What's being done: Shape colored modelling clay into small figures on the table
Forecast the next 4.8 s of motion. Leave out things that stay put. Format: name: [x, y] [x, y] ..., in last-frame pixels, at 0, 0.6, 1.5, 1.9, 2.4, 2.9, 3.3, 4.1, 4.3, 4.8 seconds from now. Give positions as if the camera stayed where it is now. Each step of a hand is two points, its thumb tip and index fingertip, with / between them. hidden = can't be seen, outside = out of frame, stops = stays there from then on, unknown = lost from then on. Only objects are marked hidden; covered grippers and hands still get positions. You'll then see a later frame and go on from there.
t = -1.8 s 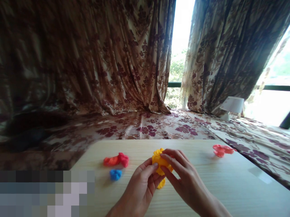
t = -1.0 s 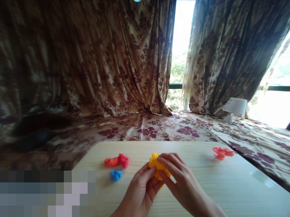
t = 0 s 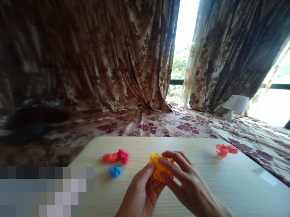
flattened yellow clay disc: [161, 167] [160, 167] [158, 169] [157, 168] [156, 166] [154, 169] [155, 163] [156, 171] stops
left hand: [155, 164]/[160, 158] [160, 167]/[163, 160] [157, 164]/[160, 156] [159, 165]/[160, 156] [155, 163]/[155, 154] [156, 164]/[158, 157] [154, 161]/[153, 155] [157, 164]/[158, 158] stops
right hand: [165, 172]/[155, 159] [164, 175]/[155, 169] [166, 176]/[158, 163] [165, 177]/[156, 165] [167, 173]/[158, 160] [164, 176]/[155, 164] [162, 174]/[161, 161] [165, 177]/[155, 168] [164, 176]/[156, 169] [162, 175]/[157, 163]

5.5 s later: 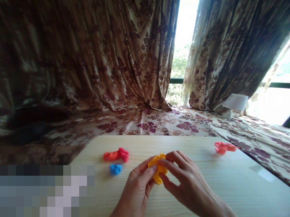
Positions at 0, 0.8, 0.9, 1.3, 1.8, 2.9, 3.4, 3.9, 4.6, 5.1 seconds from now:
left hand: [157, 163]/[159, 155] [155, 161]/[159, 156] [158, 162]/[162, 156] [157, 162]/[158, 155] [159, 163]/[159, 157] [159, 164]/[158, 155] [158, 163]/[158, 154] [162, 165]/[166, 158] [160, 163]/[161, 161] [158, 162]/[157, 159]
right hand: [163, 173]/[158, 169] [165, 170]/[156, 160] [166, 171]/[156, 159] [166, 172]/[157, 162] [166, 171]/[157, 158] [165, 174]/[154, 162] [167, 169]/[159, 160] [167, 162]/[167, 168] [166, 163]/[165, 169] [167, 165]/[167, 158]

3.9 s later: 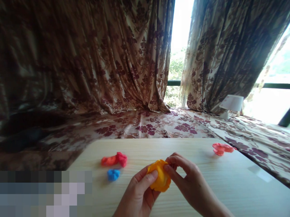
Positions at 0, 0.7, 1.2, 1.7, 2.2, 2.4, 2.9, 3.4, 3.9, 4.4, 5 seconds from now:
flattened yellow clay disc: [159, 175] [160, 175] [158, 172] [156, 167] [157, 170] [157, 170] [158, 170] [158, 170] [156, 173] [156, 174] [159, 168]
left hand: [160, 169]/[163, 162] [157, 167]/[159, 165] [156, 166]/[155, 163] [155, 168]/[151, 162] [147, 159]/[152, 160] [144, 157]/[150, 161] [150, 163]/[153, 166] [148, 158]/[153, 163] [151, 161]/[152, 164] [152, 162]/[153, 167] [149, 163]/[152, 170]
right hand: [165, 165]/[165, 172] [164, 166]/[163, 172] [165, 169]/[164, 161] [161, 172]/[159, 165] [162, 174]/[159, 171] [163, 174]/[159, 171] [163, 173]/[158, 172] [164, 173]/[160, 172] [163, 177]/[157, 176] [163, 178]/[155, 177] [164, 171]/[157, 169]

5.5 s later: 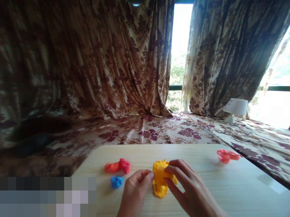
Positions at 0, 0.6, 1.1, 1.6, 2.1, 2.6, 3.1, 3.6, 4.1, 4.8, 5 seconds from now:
flattened yellow clay disc: [164, 173] [163, 171] [163, 175] [162, 174] [159, 174] [159, 177] [159, 177] [159, 178] [157, 183] [156, 185] [156, 186]
left hand: [155, 172]/[156, 177] [155, 173]/[155, 173] [155, 172]/[157, 169] [152, 168]/[157, 171] [153, 170]/[155, 171] [153, 170]/[158, 171] [154, 171]/[157, 170] [150, 169]/[156, 170] [153, 170]/[157, 172] [149, 167]/[156, 173] [153, 171]/[156, 175]
right hand: [169, 178]/[164, 176] [168, 180]/[163, 177] [168, 180]/[163, 178] [170, 181]/[160, 178] [168, 185]/[159, 174] [167, 188]/[159, 179] [167, 187]/[160, 181] [167, 189]/[160, 184] [164, 192]/[157, 190] [165, 193]/[153, 189] [165, 194]/[152, 188]

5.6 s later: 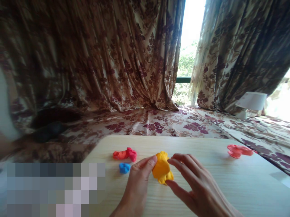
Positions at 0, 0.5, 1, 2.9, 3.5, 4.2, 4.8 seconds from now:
flattened yellow clay disc: [161, 166] [165, 166] [165, 168] [161, 175] [165, 172] [170, 176] [173, 176]
left hand: [159, 157]/[161, 156] [161, 159]/[163, 160] [153, 155]/[161, 161] [156, 154]/[160, 164] [165, 162]/[170, 164] [179, 176]/[181, 178] [175, 173]/[178, 170]
right hand: [169, 180]/[166, 164] [173, 173]/[168, 171] [175, 175]/[166, 172] [170, 183]/[157, 179] [180, 165]/[172, 159] [174, 162]/[173, 170] [178, 161]/[177, 172]

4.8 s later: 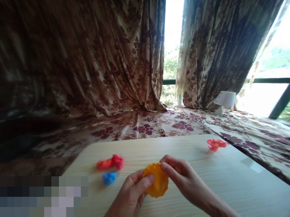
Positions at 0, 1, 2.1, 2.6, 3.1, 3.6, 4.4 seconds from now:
flattened yellow clay disc: [156, 180] [157, 180] [158, 171] [158, 171] [157, 170] [158, 170] [150, 171]
left hand: [157, 176]/[161, 172] [153, 175]/[159, 167] [154, 179]/[153, 163] [152, 177]/[154, 162] [153, 174]/[152, 165] [146, 171]/[149, 163] [151, 166]/[154, 164]
right hand: [160, 162]/[161, 174] [159, 164]/[155, 176] [161, 160]/[154, 163] [165, 155]/[156, 164] [162, 160]/[155, 165] [163, 159]/[157, 164] [155, 172]/[149, 167]

